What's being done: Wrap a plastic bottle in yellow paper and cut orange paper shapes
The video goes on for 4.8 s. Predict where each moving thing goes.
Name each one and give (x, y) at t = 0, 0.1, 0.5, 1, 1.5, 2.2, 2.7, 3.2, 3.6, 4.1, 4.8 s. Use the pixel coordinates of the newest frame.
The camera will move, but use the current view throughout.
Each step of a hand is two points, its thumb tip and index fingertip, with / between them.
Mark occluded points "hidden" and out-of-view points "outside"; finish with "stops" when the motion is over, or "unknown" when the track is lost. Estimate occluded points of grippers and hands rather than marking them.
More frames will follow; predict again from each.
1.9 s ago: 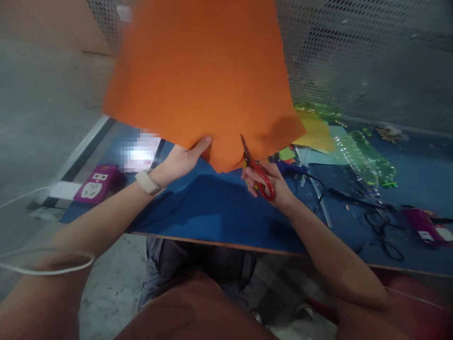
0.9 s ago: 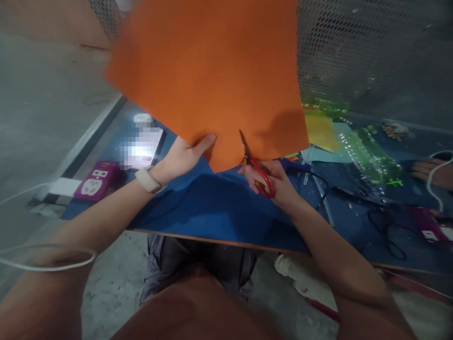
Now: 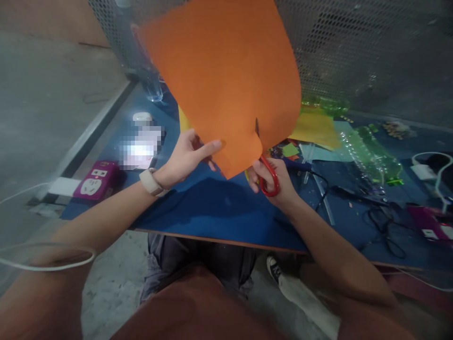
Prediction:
large orange paper sheet: (226, 74) (231, 81) (244, 72) (264, 73) (291, 72) (298, 90) (292, 98) (265, 99) (249, 100) (222, 117) (231, 130)
red and yellow handled scissors: (263, 159) (261, 159) (250, 163) (250, 164) (248, 168) (247, 169) (246, 169) (246, 168) (247, 171) (248, 173) (245, 178)
left hand: (229, 140)/(224, 142) (235, 151)/(229, 148) (222, 136)/(214, 140) (225, 141)/(213, 146) (225, 139)/(210, 150) (226, 144)/(217, 139) (225, 144)/(219, 138) unknown
right hand: (250, 160)/(256, 179) (248, 160)/(256, 179) (241, 167)/(242, 177) (239, 168)/(245, 179) (236, 174)/(251, 184) (235, 176)/(247, 185) (234, 177)/(247, 185) (234, 178)/(246, 185) (233, 180)/(250, 186) (237, 185)/(254, 189) (234, 191)/(256, 194)

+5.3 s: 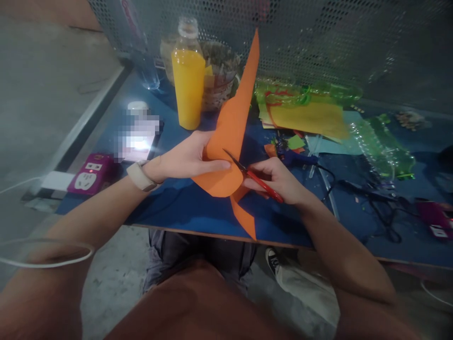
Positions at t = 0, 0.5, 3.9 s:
large orange paper sheet: (232, 123) (233, 124) (236, 138)
red and yellow handled scissors: (248, 173) (247, 174) (256, 158)
left hand: (235, 175)/(232, 155) (235, 175)/(233, 158) (241, 160)/(221, 169)
right hand: (235, 186)/(259, 190) (235, 188)/(262, 188) (243, 168)/(248, 176)

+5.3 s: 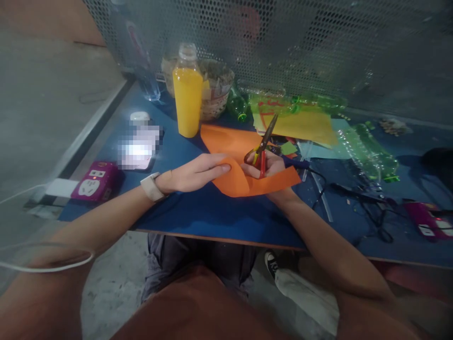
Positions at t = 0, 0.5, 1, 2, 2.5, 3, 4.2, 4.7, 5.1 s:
large orange paper sheet: (239, 151) (271, 141) (216, 179) (198, 191) stops
red and yellow handled scissors: (262, 148) (312, 167) (223, 210) (230, 184) (226, 181) (251, 161) (240, 167) (242, 167) (245, 166)
rounded orange paper cutout: (230, 178) (226, 146) (204, 118) (215, 171) (211, 157) (216, 162) (216, 154) stops
left hand: (234, 167)/(232, 176) (220, 137)/(226, 147) (194, 108)/(217, 105) (227, 166)/(214, 175) (222, 143)/(200, 155) (222, 151)/(208, 159) (225, 141)/(197, 152) (223, 139)/(198, 151) (222, 139)/(199, 151)
right hand: (237, 166)/(251, 163) (267, 157)/(277, 161) (229, 201)/(226, 206) (235, 168)/(237, 168) (232, 185)/(228, 183) (236, 173)/(240, 168) (232, 173)/(239, 182) (234, 173)/(238, 180) (232, 173)/(243, 179)

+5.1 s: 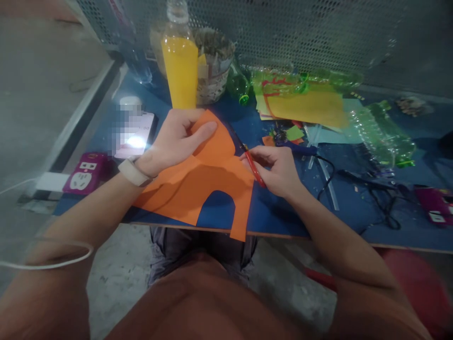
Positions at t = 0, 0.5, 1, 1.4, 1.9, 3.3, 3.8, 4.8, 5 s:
red and yellow handled scissors: (246, 153) (248, 154) (243, 155) (243, 155) (243, 154) (288, 123) (253, 147) (249, 148) (248, 149)
rounded orange paper cutout: (214, 138) (214, 139) (215, 140) (215, 139) (215, 139) (235, 159) (223, 131) (224, 128) (221, 127)
left hand: (221, 123)/(196, 138) (222, 123)/(192, 137) (223, 124)/(196, 137) (224, 123)/(195, 138) (222, 122)/(195, 138) (230, 155)/(209, 160) (221, 121)/(197, 137) (221, 124)/(201, 138) (219, 122)/(201, 137)
right hand: (233, 161)/(244, 168) (232, 166)/(247, 169) (230, 167)/(245, 172) (229, 166)/(242, 172) (230, 162)/(241, 170) (249, 145)/(260, 139) (243, 148)/(243, 156) (240, 149)/(241, 161) (239, 150)/(241, 162)

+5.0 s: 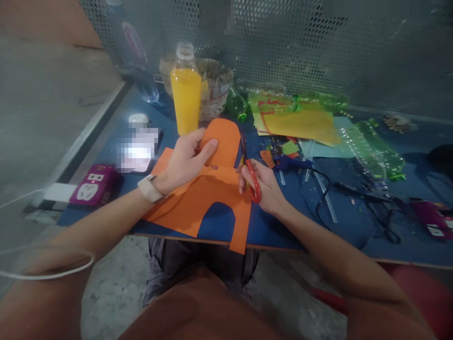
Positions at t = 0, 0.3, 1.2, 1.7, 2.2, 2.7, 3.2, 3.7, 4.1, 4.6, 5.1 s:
large orange paper sheet: (198, 195) (198, 195) (198, 195) (198, 195) (198, 195) (198, 195) (207, 189) (208, 172) (235, 152) (267, 162) (221, 189)
red and yellow handled scissors: (246, 163) (246, 163) (260, 151) (262, 150) (251, 135) (235, 153) (244, 148) (272, 130) (312, 115) (351, 103) (259, 155)
rounded orange paper cutout: (222, 143) (224, 145) (235, 164) (236, 154) (231, 138) (231, 147) stops
left hand: (220, 139)/(203, 151) (221, 143)/(206, 154) (227, 161)/(207, 166) (217, 163)/(212, 166) (225, 197)/(226, 169) (224, 192)/(230, 166) (215, 168)/(216, 165) (211, 150)/(212, 142) (201, 138)/(203, 128) (217, 152)/(216, 139) (213, 156)/(213, 156)
right hand: (238, 165)/(240, 175) (237, 165)/(239, 174) (235, 166)/(249, 166) (239, 160)/(255, 158) (240, 142)/(242, 138) (230, 160)/(239, 159) (231, 154)/(246, 157) (246, 150)/(259, 143) (281, 135)/(288, 131) (325, 122)/(316, 126) (248, 186)/(249, 175)

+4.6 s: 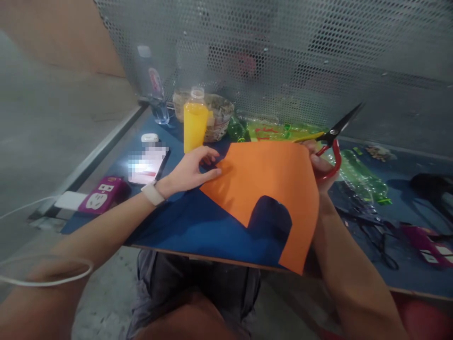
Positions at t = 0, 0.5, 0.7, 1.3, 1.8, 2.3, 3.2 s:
large orange paper sheet: (262, 181) (225, 203) (222, 204) (225, 201) (227, 203) (233, 201) (231, 218)
red and yellow handled scissors: (328, 139) (256, 175) (245, 185) (195, 229) (203, 208) (246, 171) (250, 168)
left hand: (219, 170)/(218, 159) (214, 174)/(215, 174) (218, 178)/(219, 178) (216, 210)/(225, 185) (214, 203)/(229, 192) (228, 202)/(224, 169) (216, 183)/(220, 158)
right hand: (310, 151)/(304, 154) (247, 202)/(248, 192) (235, 213)/(238, 201) (197, 218)/(183, 219) (210, 205)/(198, 201) (242, 177)/(252, 178) (241, 182)/(248, 177)

